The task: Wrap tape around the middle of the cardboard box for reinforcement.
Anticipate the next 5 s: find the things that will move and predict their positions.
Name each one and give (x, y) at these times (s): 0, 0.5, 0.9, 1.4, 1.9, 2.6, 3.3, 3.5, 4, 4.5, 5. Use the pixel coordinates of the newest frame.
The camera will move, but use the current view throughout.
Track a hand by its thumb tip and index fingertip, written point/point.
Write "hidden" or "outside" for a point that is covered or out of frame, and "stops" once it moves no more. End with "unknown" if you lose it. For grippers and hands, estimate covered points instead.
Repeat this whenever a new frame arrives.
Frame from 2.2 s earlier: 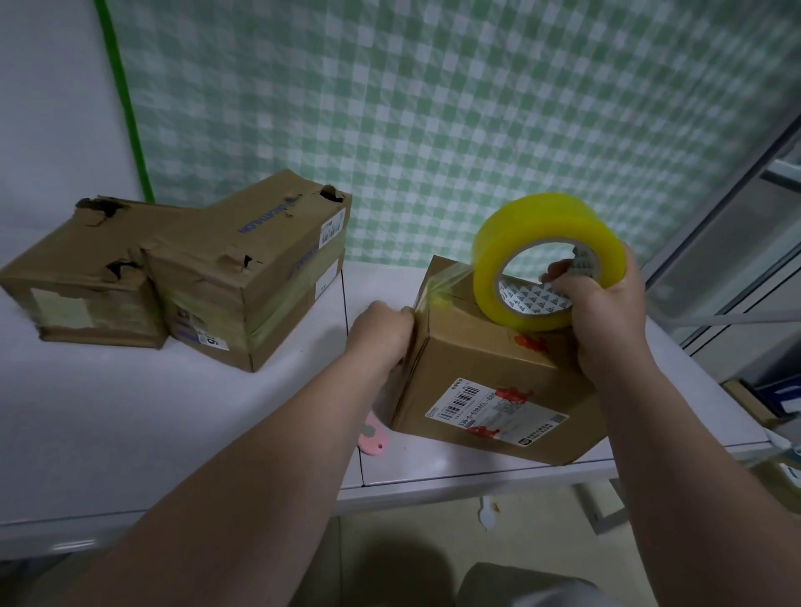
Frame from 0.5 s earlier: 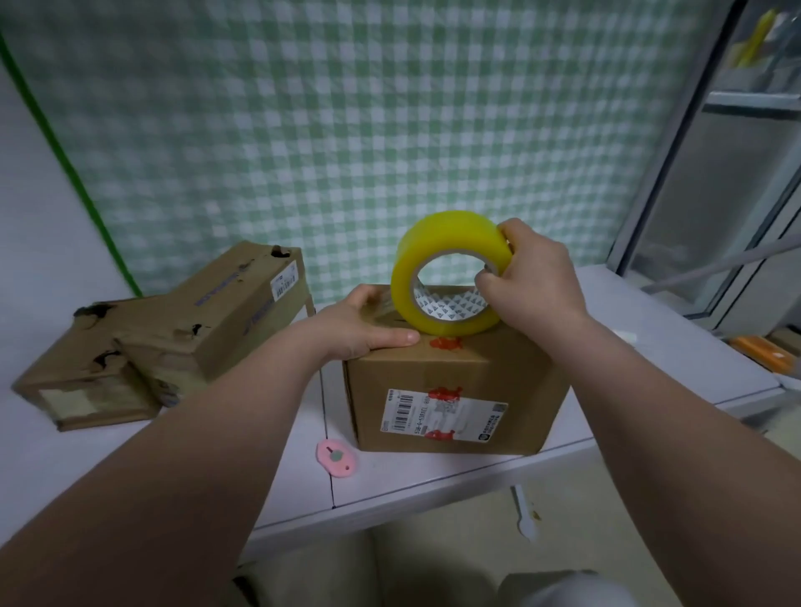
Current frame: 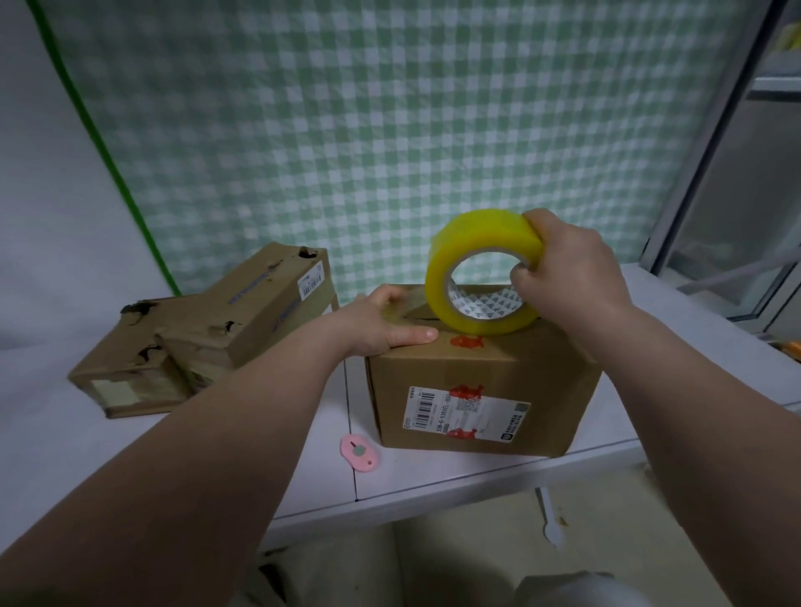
cardboard box with red prints: (478, 373) (475, 372) (438, 378) (438, 370) (451, 374) (448, 371) (450, 369) (449, 368) (449, 369) (436, 357) (442, 366)
yellow tape roll: (486, 272) (531, 271) (481, 273) (556, 276) (568, 279) (624, 297) (626, 341) (625, 343) (608, 332) (618, 294) (614, 294)
left hand: (438, 332)/(410, 295) (446, 330)/(420, 292) (441, 333)/(420, 283) (447, 329)/(424, 285) (478, 376)/(488, 303) (460, 369)/(493, 299) (460, 370)/(497, 299) (462, 370)/(496, 298) (468, 374)/(499, 298) (568, 395)/(556, 325) (483, 347)/(458, 296)
right hand: (523, 260)/(520, 223) (537, 287)/(541, 278) (505, 289)/(509, 286) (595, 263)/(589, 234) (611, 259)/(592, 208) (584, 240)/(593, 227) (578, 300)/(588, 281) (574, 302)/(586, 285) (551, 280)/(571, 279) (538, 259)/(546, 265) (537, 260)/(545, 266)

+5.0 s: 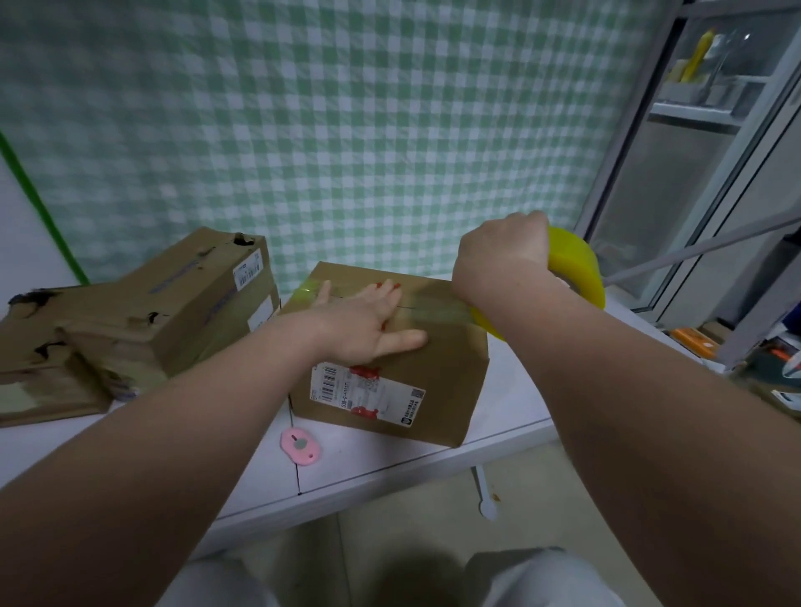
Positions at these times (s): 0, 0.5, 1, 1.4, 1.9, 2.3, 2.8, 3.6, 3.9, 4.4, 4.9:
cardboard box with red prints: (386, 354) (384, 355) (389, 357) (385, 352) (384, 349) (393, 348) (392, 349) (361, 325) (340, 324) (366, 328) (390, 326)
yellow tape roll: (541, 285) (542, 288) (543, 296) (545, 307) (536, 347) (536, 357) (539, 331) (366, 162) (329, 166) (345, 169) (392, 187)
left hand: (425, 335)/(401, 286) (373, 317)/(337, 274) (389, 311)/(320, 270) (488, 342)/(428, 287) (506, 366)/(488, 292) (486, 366)/(488, 293) (490, 353)/(479, 283) (345, 219)/(328, 222) (332, 219)/(308, 236) (385, 295)/(350, 243) (392, 300)/(356, 235)
right hand: (475, 253)/(482, 259) (480, 257)/(488, 262) (493, 258)/(500, 270) (503, 266)/(514, 274) (523, 284)/(522, 299) (523, 337)/(564, 307) (550, 343)/(555, 344) (373, 164)/(411, 161) (329, 169)/(373, 160) (347, 132)/(359, 175) (391, 124)/(387, 170)

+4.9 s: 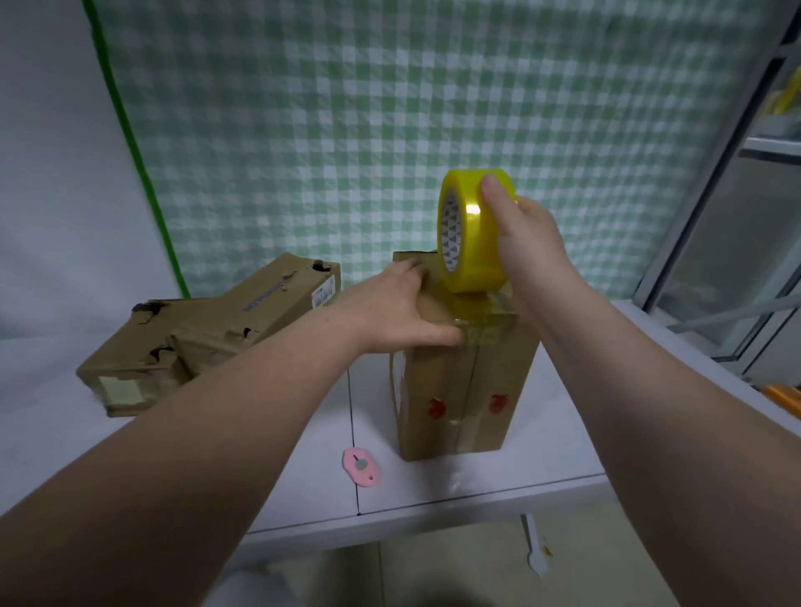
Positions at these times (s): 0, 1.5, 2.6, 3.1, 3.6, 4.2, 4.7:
cardboard box with red prints: (461, 359) (465, 357) (448, 363) (437, 363) (425, 353) (459, 371) (431, 397)
yellow tape roll: (476, 230) (526, 424) (568, 386) (554, 376) (557, 328) (484, 243) (393, 277)
left hand: (467, 335)/(431, 269) (478, 337)/(434, 290) (558, 344)/(540, 291) (515, 300)/(477, 268) (427, 254)/(409, 260) (392, 281)/(419, 321) (392, 345)/(382, 312)
right hand: (481, 174)/(471, 214) (523, 358)/(529, 395) (580, 318)/(576, 351) (521, 360)/(585, 312) (584, 315)/(589, 318) (518, 231)/(538, 203) (416, 268)/(429, 233)

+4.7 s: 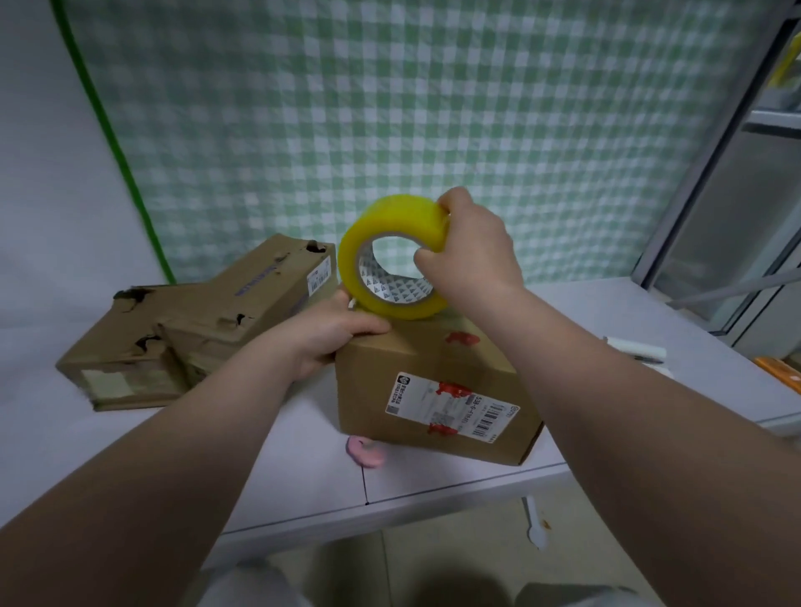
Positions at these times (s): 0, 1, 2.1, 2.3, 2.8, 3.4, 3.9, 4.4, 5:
cardboard box with red prints: (438, 382) (456, 376) (459, 373) (456, 374) (456, 374) (466, 374) (460, 370) (455, 370) (442, 351)
yellow tape roll: (397, 257) (496, 272) (627, 321) (652, 348) (635, 378) (625, 386) (626, 387) (607, 391) (594, 323)
left hand: (397, 329)/(384, 295) (417, 325)/(390, 287) (466, 333)/(425, 286) (459, 332)/(425, 284) (453, 327)/(421, 279) (495, 337)/(425, 282) (610, 380)/(533, 309) (596, 356)/(552, 316) (442, 278)/(401, 270)
right hand: (422, 246)/(435, 208) (527, 249)/(501, 194) (655, 270)/(577, 239) (654, 301)/(584, 277) (634, 347)/(577, 315) (594, 352)/(571, 339) (587, 352)/(574, 341) (584, 363)/(562, 330) (607, 298)/(580, 267)

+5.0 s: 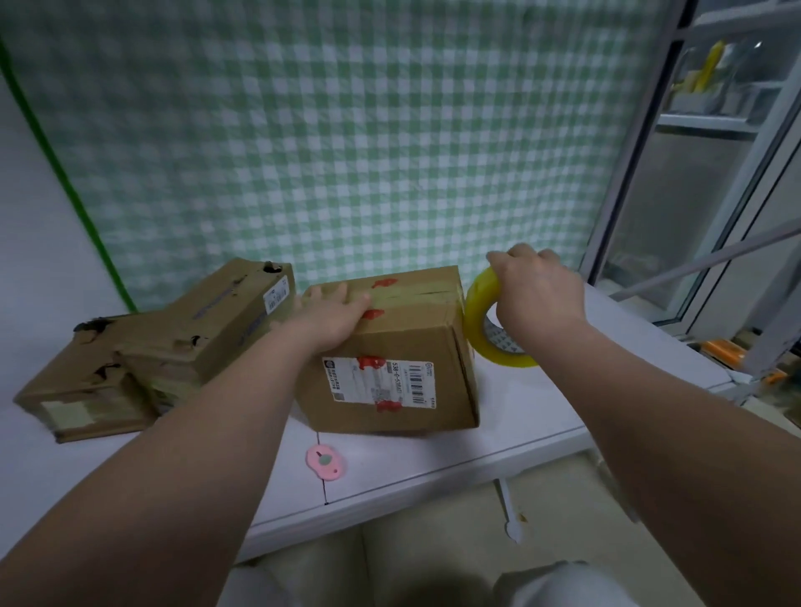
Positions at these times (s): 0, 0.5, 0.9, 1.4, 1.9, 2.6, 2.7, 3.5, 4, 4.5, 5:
cardboard box with red prints: (388, 353) (383, 324) (360, 329) (349, 338) (356, 333) (380, 328) (385, 326) (394, 317) (371, 332) stops
yellow tape roll: (516, 315) (432, 199) (363, 198) (351, 212) (443, 224) (470, 230) (481, 233) (426, 407) (383, 427) stops
small pink box cutter: (325, 462) (325, 462) (325, 462) (325, 462) (325, 462) (325, 462) (325, 462) (325, 462) (325, 440) (325, 414) (389, 367)
left hand: (379, 286)/(348, 282) (391, 252)/(366, 214) (366, 253)/(347, 240) (347, 255)/(311, 241) (349, 262)/(324, 239) (457, 296)/(414, 255) (463, 300)/(422, 254) (379, 368)/(405, 334) (332, 463)/(326, 461) (346, 419)/(330, 406) (369, 396)/(358, 364)
right hand: (523, 292)/(500, 266) (433, 164)/(414, 141) (356, 164)/(376, 146) (366, 188)/(369, 152) (455, 179)/(429, 160) (478, 187)/(463, 165) (487, 191)/(476, 165) (395, 396)/(433, 350) (342, 425)/(377, 381) (363, 402)/(368, 377) (400, 360)/(388, 360)

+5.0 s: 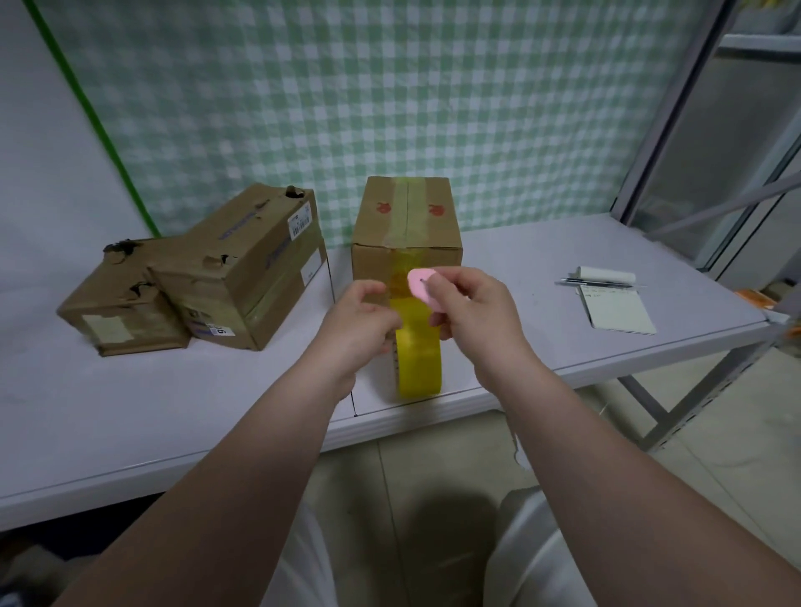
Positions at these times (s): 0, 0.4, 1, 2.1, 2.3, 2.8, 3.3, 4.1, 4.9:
yellow tape roll: (417, 348) (415, 346) (385, 362) (378, 369) (377, 371) (369, 372) (357, 396) (360, 405) (254, 386)
small pink box cutter: (423, 285) (444, 279) (404, 284) hidden hidden hidden hidden (420, 336) (367, 330)
left hand: (401, 315)/(388, 286) (420, 309)/(427, 311) (405, 322)/(410, 322) (395, 323)/(411, 343) (394, 325)/(410, 345) (388, 325)/(402, 344) (378, 357)/(395, 349) (381, 387)/(383, 331) (300, 379)/(293, 322)
right hand: (434, 278)/(422, 278) (447, 284)/(429, 272) (401, 280)/(399, 279) (392, 297)/(405, 301) (402, 298)/(404, 302) (442, 320)/(441, 325) (430, 337)/(432, 340) (389, 335)/(395, 346) (345, 338)/(357, 325)

